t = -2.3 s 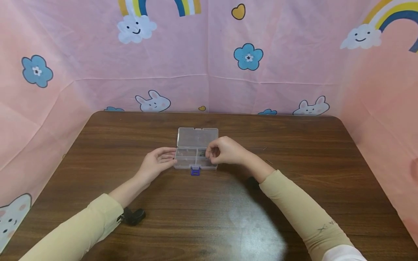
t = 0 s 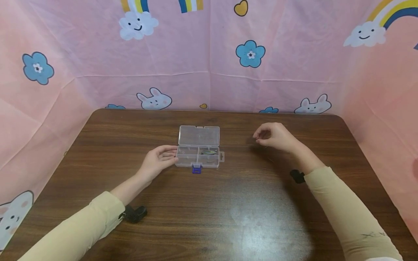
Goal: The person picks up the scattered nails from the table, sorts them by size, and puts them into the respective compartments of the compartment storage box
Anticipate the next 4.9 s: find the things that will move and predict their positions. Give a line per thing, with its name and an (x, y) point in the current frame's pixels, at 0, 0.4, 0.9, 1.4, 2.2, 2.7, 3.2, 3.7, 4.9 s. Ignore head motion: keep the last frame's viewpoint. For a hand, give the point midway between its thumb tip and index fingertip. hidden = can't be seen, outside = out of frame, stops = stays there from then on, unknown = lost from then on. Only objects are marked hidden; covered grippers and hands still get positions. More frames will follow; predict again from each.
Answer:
small metal nail: (267, 148) (267, 148) (267, 148) (267, 147) (267, 147) (260, 143) (248, 142) (233, 144) (211, 159)
right hand: (249, 139) (256, 140) (260, 144) (261, 145) (261, 145) (254, 142) (240, 141) (226, 143) (205, 158)

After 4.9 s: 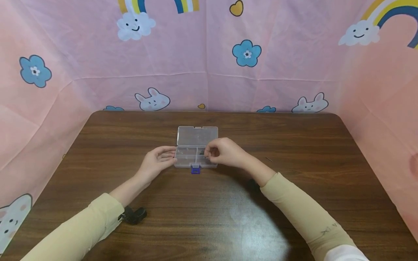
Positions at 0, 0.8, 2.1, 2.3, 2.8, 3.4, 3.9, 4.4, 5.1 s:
right hand: (202, 157) (203, 155) (250, 146) (254, 148) (262, 155) (262, 160) (263, 159) (264, 159) (257, 155)

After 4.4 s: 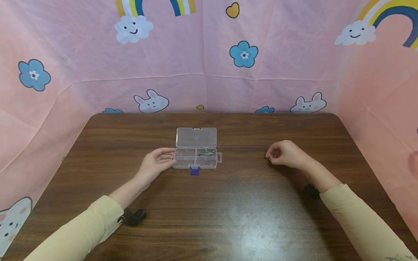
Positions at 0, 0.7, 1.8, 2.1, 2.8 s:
small metal nail: (268, 159) (261, 156) (223, 154) (213, 154) (205, 159)
right hand: (262, 159) (255, 155) (218, 154) (209, 154) (199, 157)

